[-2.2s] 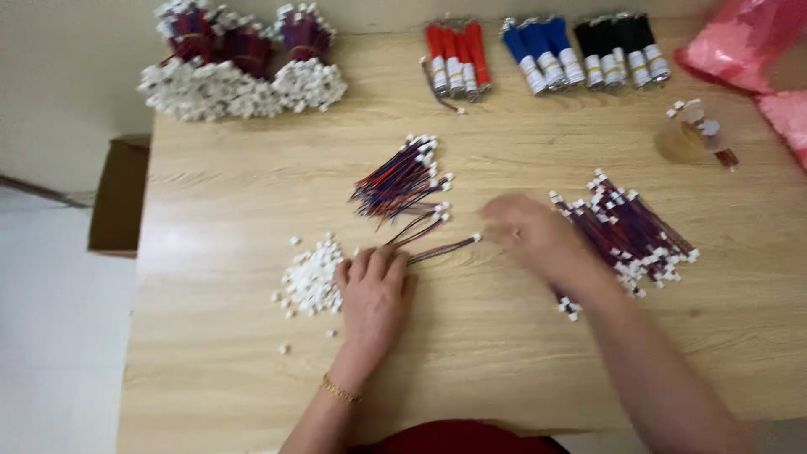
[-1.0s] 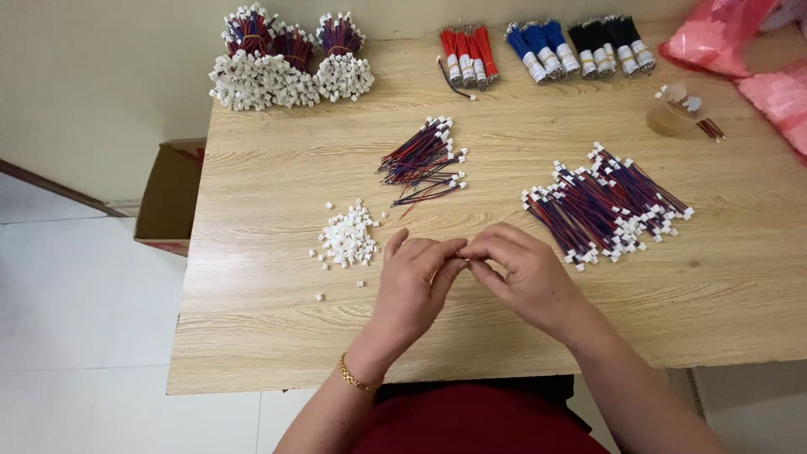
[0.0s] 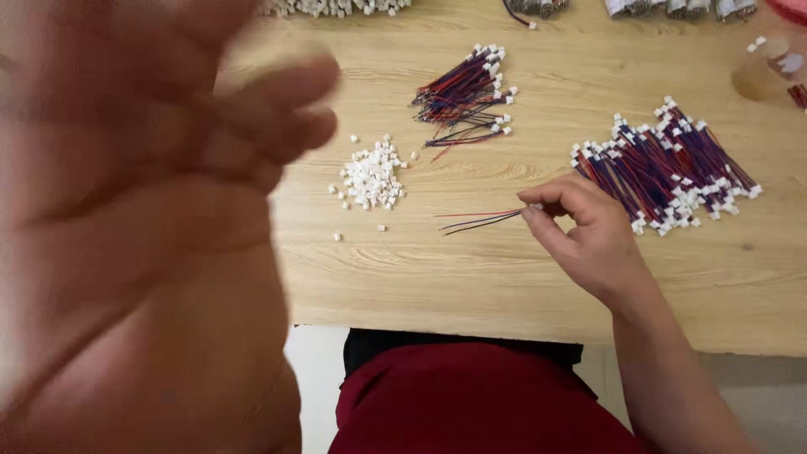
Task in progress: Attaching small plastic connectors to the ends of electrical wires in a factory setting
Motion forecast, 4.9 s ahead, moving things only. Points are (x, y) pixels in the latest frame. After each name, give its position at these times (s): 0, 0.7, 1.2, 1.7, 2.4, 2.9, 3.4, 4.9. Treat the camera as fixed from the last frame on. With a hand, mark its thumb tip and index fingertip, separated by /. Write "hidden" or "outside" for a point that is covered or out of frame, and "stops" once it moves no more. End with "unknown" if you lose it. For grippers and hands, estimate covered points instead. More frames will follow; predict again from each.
red, blue and black wire lead: (489, 218) (475, 223) (482, 214) (478, 200) (462, 201) (457, 202) (481, 182) (467, 206)
left hand: (379, 171)/(400, 129) (458, 210)/(444, 140) (479, 220)/(487, 213) (439, 214)/(444, 216) (446, 200)/(452, 202) (444, 205)/(445, 205) (418, 157)/(412, 146) (448, 201)/(450, 190)
right hand: (526, 210)/(524, 195) (518, 210)/(520, 187) (493, 213)/(497, 187) (527, 183)/(532, 164) (474, 203)/(474, 206) (466, 201)/(463, 191) (482, 183)/(481, 183) (472, 210)/(477, 213)

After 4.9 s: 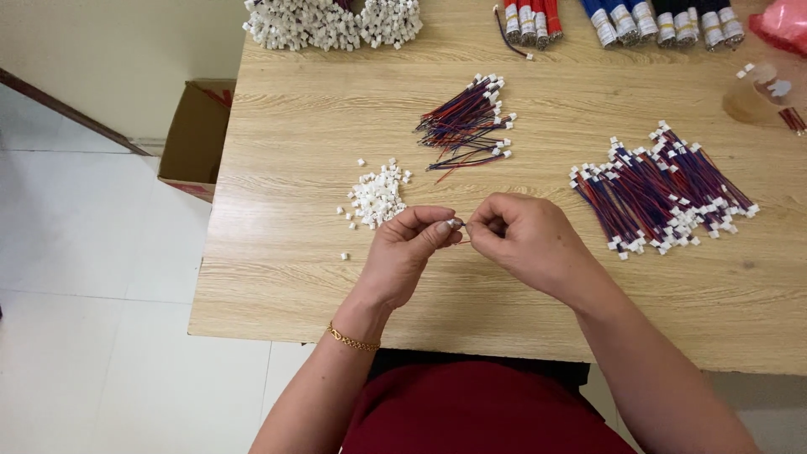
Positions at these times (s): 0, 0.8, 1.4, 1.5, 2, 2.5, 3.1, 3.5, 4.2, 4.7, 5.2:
red, blue and black wire lead: hidden hidden hidden hidden hidden hidden hidden (468, 163) (494, 169) (507, 158) (498, 182)
left hand: (449, 223)/(450, 213) (449, 224)/(454, 214) (442, 215)/(447, 206) (441, 213)/(447, 204) (442, 215)/(447, 207) (444, 214)/(448, 206) (440, 208)/(442, 198) (444, 205)/(445, 194) (496, 175)/(501, 154) (482, 177)/(480, 132) (471, 191)/(477, 190)
right hand: (472, 232)/(476, 234) (472, 230)/(477, 230) (462, 221)/(455, 218) (460, 225)/(457, 226) (467, 218)/(473, 221) (467, 210)/(471, 218) (510, 156)/(509, 146) (496, 154)/(491, 146) (506, 171)/(502, 152) (541, 167)/(538, 147) (533, 183)/(530, 154)

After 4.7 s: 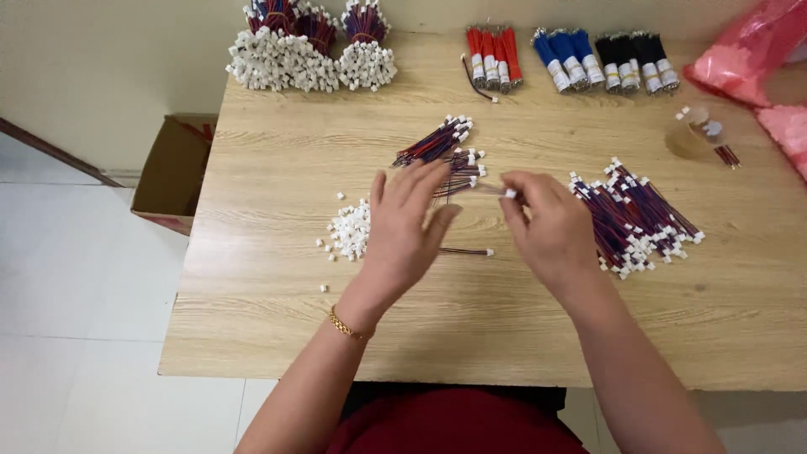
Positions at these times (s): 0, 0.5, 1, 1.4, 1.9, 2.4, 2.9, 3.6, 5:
red, blue and black wire lead: (477, 189) (468, 212) (440, 227) (436, 221) (438, 224) (450, 223) (447, 217) (455, 237) (450, 239)
left hand: (454, 207)/(451, 167) (444, 220)/(450, 219) (431, 228)/(434, 228) (414, 220)/(421, 218) (422, 225)/(425, 225) (341, 194)/(340, 180) (338, 190)/(339, 188) (431, 221)/(446, 224) (428, 223)/(441, 222)
right hand: (507, 197)/(504, 180) (500, 212)/(495, 187) (449, 224)/(446, 219) (449, 230)/(447, 230) (445, 224)/(443, 210) (453, 223)/(451, 223) (449, 220)/(448, 220) (460, 238)/(463, 238) (455, 238)/(459, 242)

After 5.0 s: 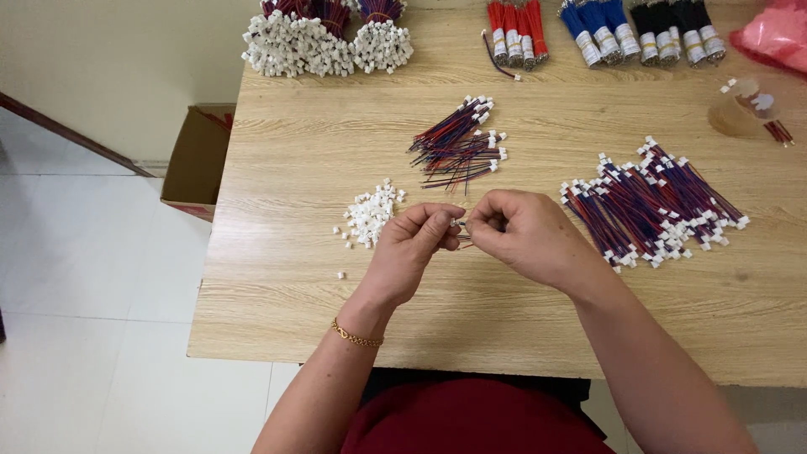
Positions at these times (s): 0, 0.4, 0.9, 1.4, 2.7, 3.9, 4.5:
red, blue and black wire lead: (467, 230) (467, 231) (464, 232) (462, 231) (457, 222) (470, 251) (472, 252)
small white plastic connector: (454, 222) (456, 224) (454, 225) (456, 227) (445, 222) hidden (429, 245)
left hand: (443, 213)/(457, 212) (446, 214)/(460, 213) (446, 216)/(458, 216) (447, 215)/(457, 213) (438, 213)/(450, 213) (434, 239)/(431, 233) (427, 216)/(427, 199)
right hand: (471, 229)/(475, 233) (474, 233)/(476, 230) (470, 236)/(476, 233) (467, 230)/(471, 230) (461, 230)/(466, 233) (502, 183)/(503, 172) (503, 152)/(503, 143)

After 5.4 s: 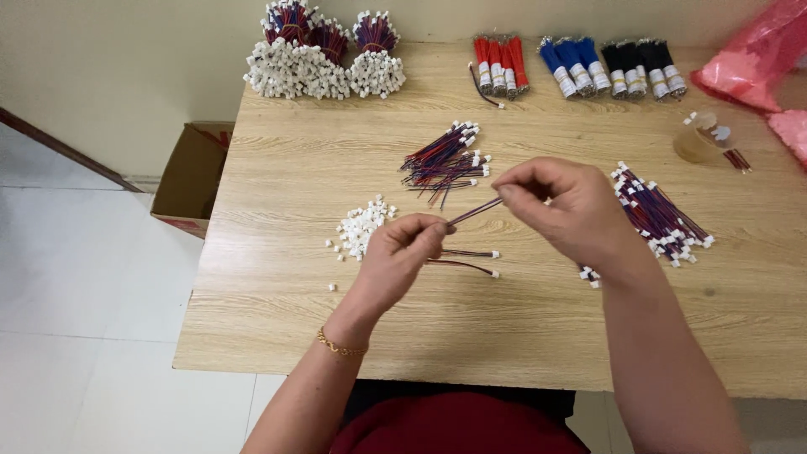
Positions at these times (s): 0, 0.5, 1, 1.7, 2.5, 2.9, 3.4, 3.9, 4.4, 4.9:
red, blue and black wire lead: (474, 212) (469, 214) (479, 218) (467, 226) (449, 228) (446, 228) (452, 228) (450, 217) (451, 222) (451, 237)
small white plastic connector: hidden hidden hidden hidden hidden hidden hidden hidden (412, 203) (438, 232)
left hand: (444, 227)/(452, 226) (462, 220)/(476, 219) (443, 239)/(451, 239) (438, 236)/(440, 243) (428, 227)/(434, 224) (429, 232)/(433, 234) (389, 209)/(386, 200) (384, 197)/(382, 198) (407, 208)/(411, 195) (430, 235)/(438, 222)
right hand: (503, 195)/(495, 186) (472, 212)/(465, 207) (508, 195)/(501, 190) (474, 221)/(469, 208) (460, 234)/(458, 235) (457, 231)/(454, 226) (454, 230)/(454, 229) (453, 218)/(453, 220) (456, 231)/(455, 230) (456, 242)/(461, 243)

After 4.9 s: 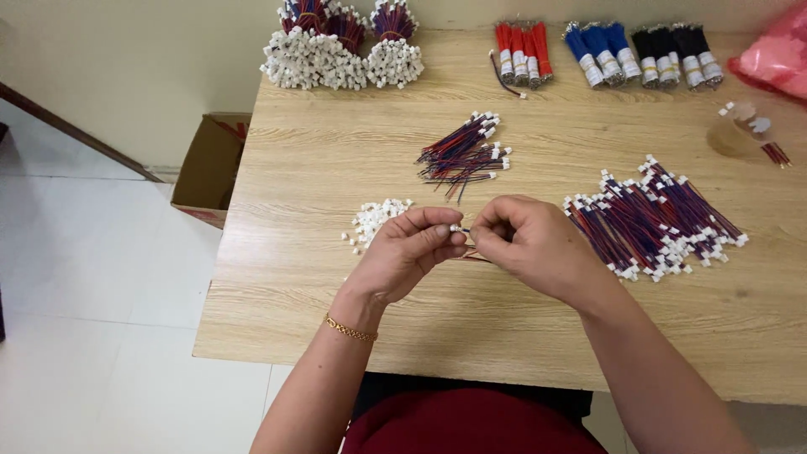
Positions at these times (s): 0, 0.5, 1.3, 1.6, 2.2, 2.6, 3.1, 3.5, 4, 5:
red, blue and black wire lead: (469, 233) (468, 230) (467, 234) (465, 237) (463, 226) (467, 224) (468, 226) (477, 236) (486, 238) (486, 238)
red, blue and black wire lead: hidden hidden hidden hidden hidden hidden hidden hidden (464, 181) (504, 202)
left hand: (446, 231)/(456, 218) (447, 232)/(455, 218) (451, 234)/(457, 221) (452, 234)/(458, 224) (449, 223)/(455, 215) (450, 225)/(457, 215) (454, 228)/(460, 217) (441, 238)/(445, 232) (440, 231)/(442, 220) (506, 217)/(504, 178)
right hand: (473, 239)/(479, 240) (473, 237)/(479, 237) (472, 239)/(478, 239) (468, 238)/(474, 239) (470, 238)/(469, 236) (472, 231)/(479, 232) (472, 228)/(474, 232) (490, 208)/(490, 198) (493, 184)/(494, 178) (525, 209)/(523, 202)

